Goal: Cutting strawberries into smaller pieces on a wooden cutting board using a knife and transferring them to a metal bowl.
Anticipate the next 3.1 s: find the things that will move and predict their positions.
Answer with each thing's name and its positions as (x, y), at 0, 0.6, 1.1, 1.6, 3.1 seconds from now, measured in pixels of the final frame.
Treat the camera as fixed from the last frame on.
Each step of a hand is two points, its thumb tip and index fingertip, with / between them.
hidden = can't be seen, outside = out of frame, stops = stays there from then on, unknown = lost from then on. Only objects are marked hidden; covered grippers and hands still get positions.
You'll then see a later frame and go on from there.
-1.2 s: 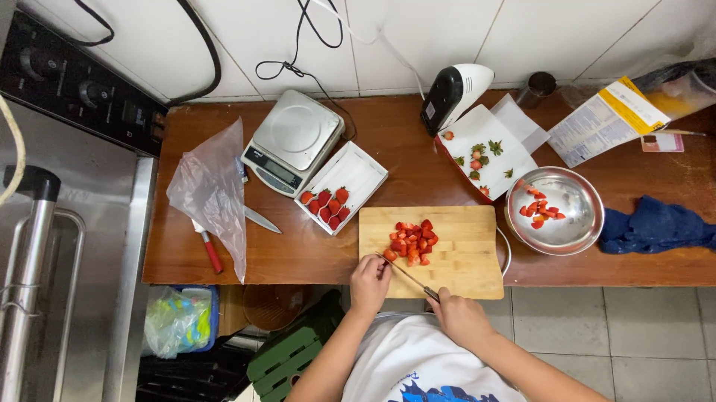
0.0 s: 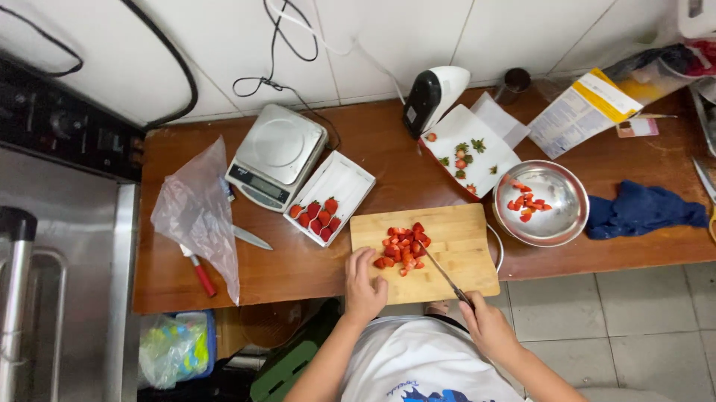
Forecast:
kitchen knife with dark handle: (443, 274) (412, 265) (396, 271) (416, 268) (428, 265)
pile of chopped strawberries: (404, 248) (401, 229) (393, 229) (414, 220) (517, 210)
small bunch of strawberry pieces: hidden hidden hidden (370, 227) (385, 252)
wooden cutting board: (424, 254) (424, 254) (410, 239) (401, 252) (401, 252)
left hand: (378, 278)/(373, 250) (417, 237)/(410, 211) (399, 226)/(399, 210) (424, 213)/(423, 197) (386, 272)/(385, 241)
right hand: (463, 309)/(465, 300) (411, 289)/(418, 263) (391, 287)/(395, 267) (411, 281)/(417, 256) (444, 299)/(440, 272)

